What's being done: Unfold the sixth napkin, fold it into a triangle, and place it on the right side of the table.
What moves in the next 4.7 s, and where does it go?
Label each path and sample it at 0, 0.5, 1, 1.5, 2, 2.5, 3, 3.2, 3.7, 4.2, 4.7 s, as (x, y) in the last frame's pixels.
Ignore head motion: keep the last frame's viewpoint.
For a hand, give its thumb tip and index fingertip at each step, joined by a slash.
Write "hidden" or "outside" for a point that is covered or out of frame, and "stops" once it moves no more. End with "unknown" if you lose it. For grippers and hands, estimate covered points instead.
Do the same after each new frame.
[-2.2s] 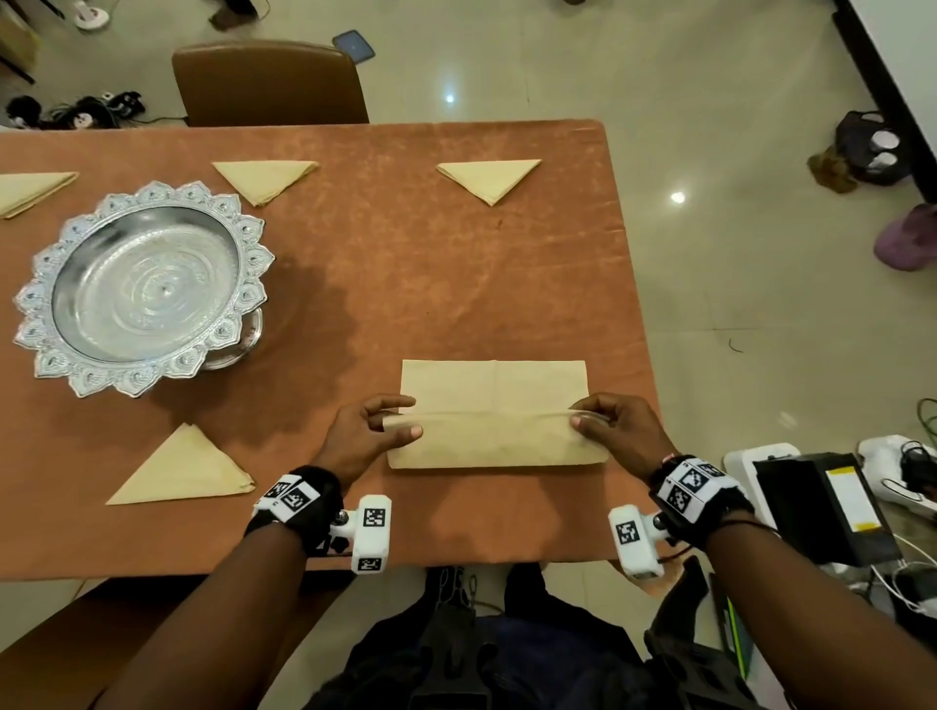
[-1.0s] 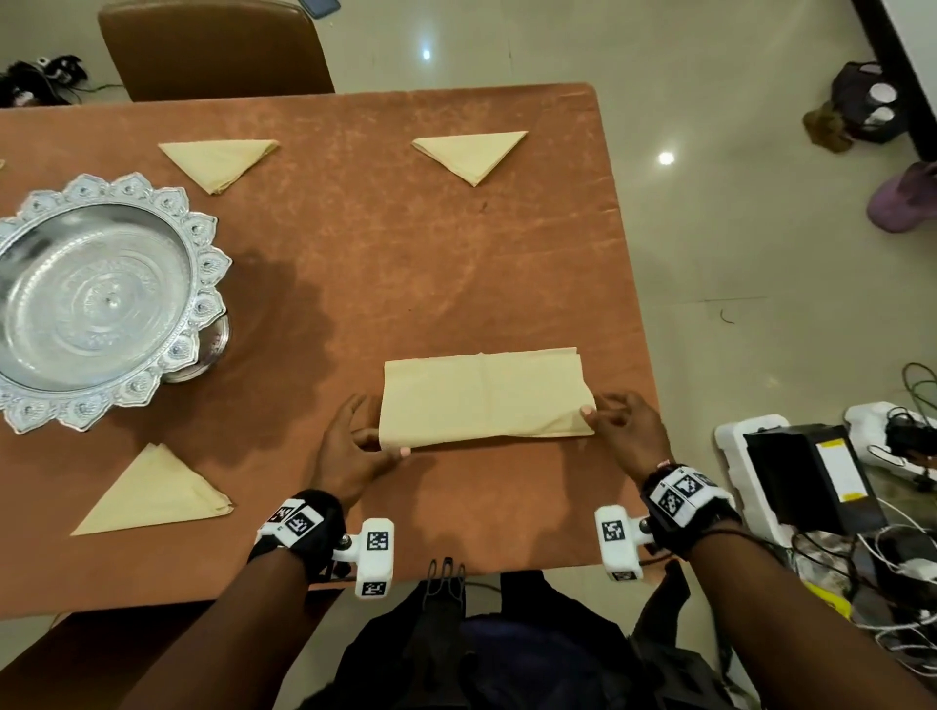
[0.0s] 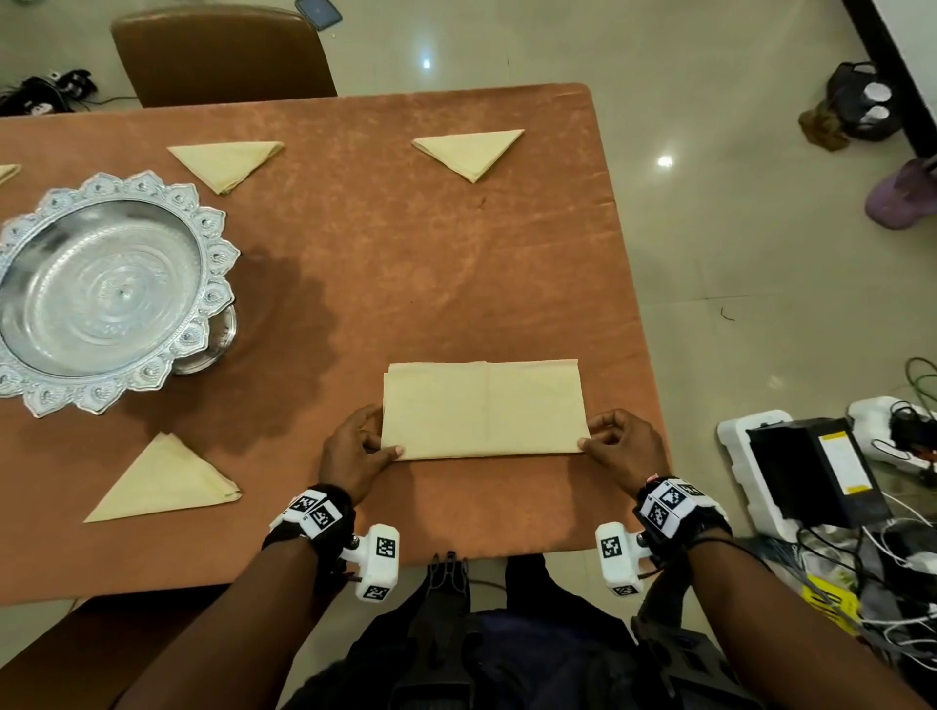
pale yellow napkin: (485, 410) (485, 416) (485, 411) (485, 411) (486, 412) (488, 414) (503, 409) (504, 410) (479, 401) (496, 407) (506, 410)
left hand: (401, 453)/(384, 406) (401, 465)/(374, 427) (484, 429)/(477, 382) (446, 432)/(412, 384) (390, 412)/(374, 396) (407, 446)/(384, 440) (490, 415)/(489, 410) (487, 412)/(488, 410) (462, 386)/(481, 400) (486, 434)/(496, 425) (508, 460)/(503, 444)
right hand: (580, 444)/(590, 430) (582, 445)/(588, 431) (486, 427)/(491, 385) (537, 422)/(557, 376) (598, 414)/(611, 399) (576, 437)/(596, 440) (590, 436)/(605, 437) (593, 432)/(604, 430) (509, 428)/(505, 414) (575, 400)/(592, 401) (576, 430)/(588, 425)

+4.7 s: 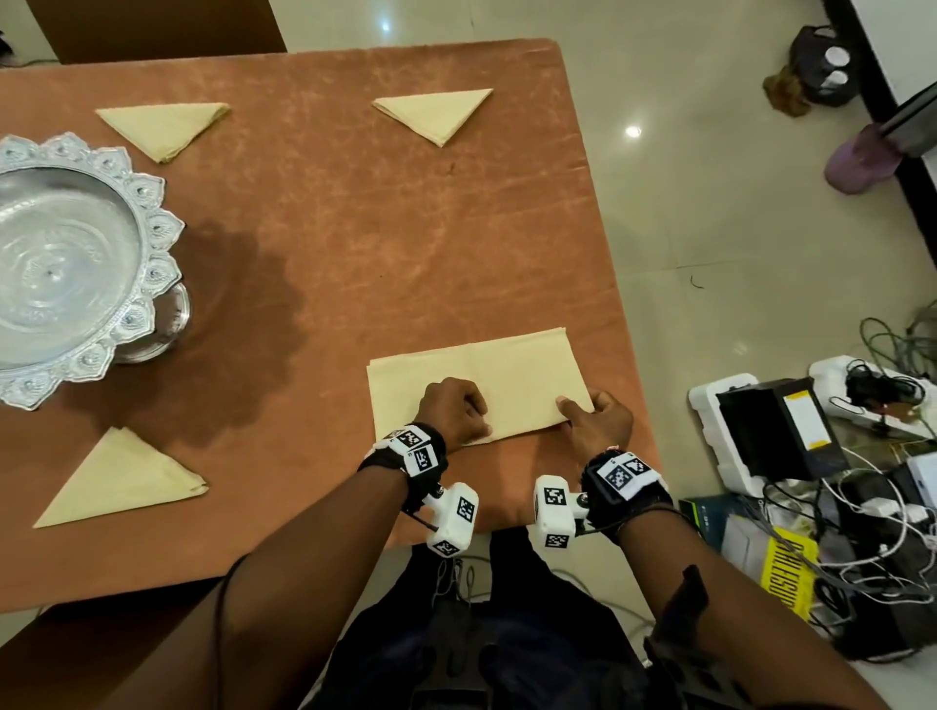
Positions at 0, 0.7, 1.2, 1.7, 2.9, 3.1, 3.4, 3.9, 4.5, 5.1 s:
pale yellow napkin: (485, 384) (478, 380) (431, 385) (424, 402) (420, 404) (424, 403) (429, 402) (426, 404) (444, 387) (476, 372)
left hand: (489, 435)/(483, 419) (485, 424)/(474, 362) (378, 338)/(406, 362) (382, 387)/(376, 388) (407, 456)/(379, 368) (407, 459)/(378, 370) (404, 438)/(372, 362) (391, 427)/(377, 367) (405, 388)/(389, 314) (421, 380)/(433, 373)
right hand: (556, 400)/(568, 394) (528, 393)/(529, 372) (435, 422)/(428, 402) (455, 421)/(462, 404) (440, 408)/(454, 352) (452, 405)/(462, 352) (483, 390)/(475, 361) (456, 392)/(472, 387) (475, 372)/(470, 365) (515, 384)/(508, 379)

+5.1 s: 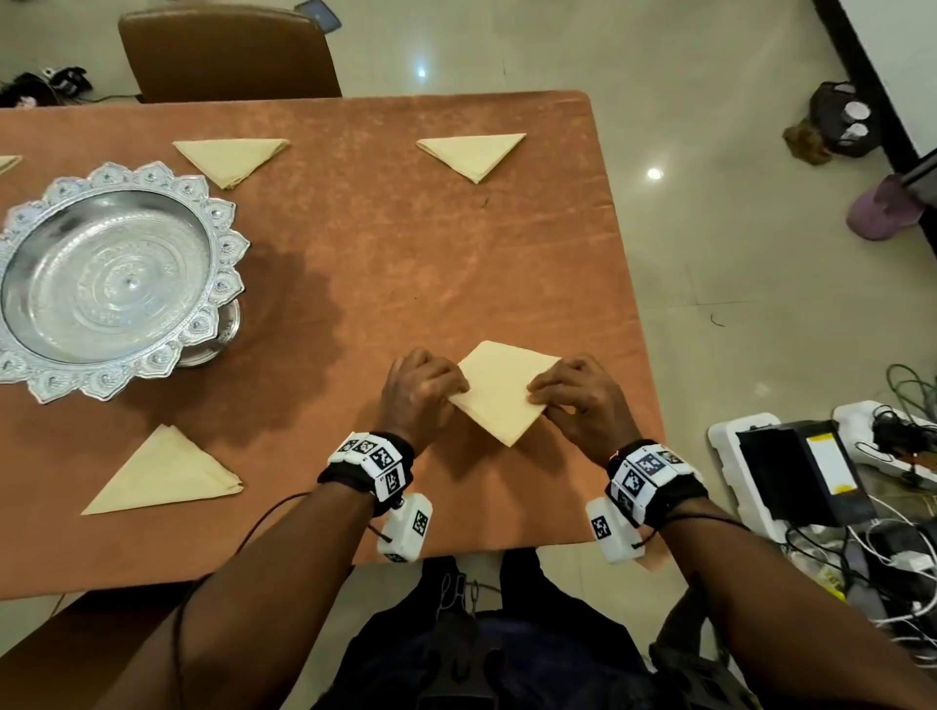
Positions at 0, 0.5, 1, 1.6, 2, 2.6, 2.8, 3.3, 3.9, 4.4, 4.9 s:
pale yellow napkin: (502, 391) (509, 434) (512, 437) (503, 416) (502, 416) (500, 416) (518, 412) (509, 418) (489, 423) (486, 421) (502, 420)
left hand: (450, 396)/(462, 390) (461, 463)/(474, 438) (464, 467)/(471, 457) (458, 439)/(460, 432) (456, 442)/(456, 433) (481, 430)/(495, 384) (480, 433)/(510, 384) (483, 449)/(490, 383) (463, 450)/(472, 432) (461, 453)/(466, 427) (462, 451)/(458, 426)
right hand: (539, 404)/(533, 399) (556, 467)/(546, 466) (567, 458)/(557, 443) (554, 421)/(549, 407) (553, 413)/(549, 405) (519, 439)/(514, 409) (496, 452)/(497, 405) (530, 453)/(547, 399) (493, 411)/(481, 404) (501, 416)/(485, 404) (561, 406)/(556, 399)

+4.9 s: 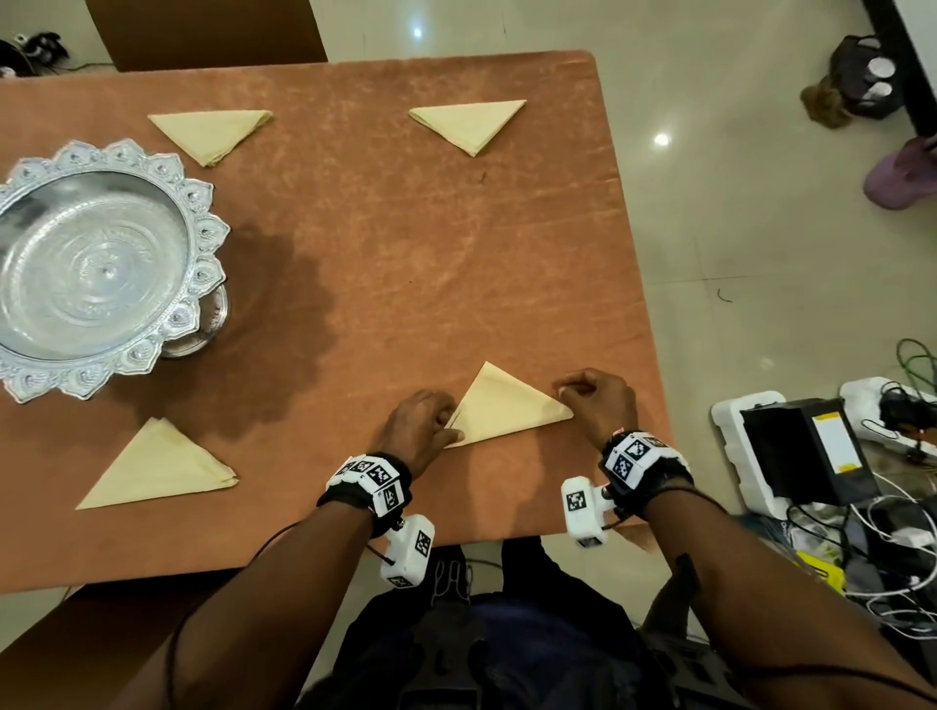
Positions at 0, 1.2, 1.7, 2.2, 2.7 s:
left hand: (460, 441)/(456, 416) (455, 447)/(444, 458) (455, 447)/(439, 457) stops
right hand: (563, 394)/(557, 387) (575, 431)/(571, 429) (581, 430)/(576, 428) stops

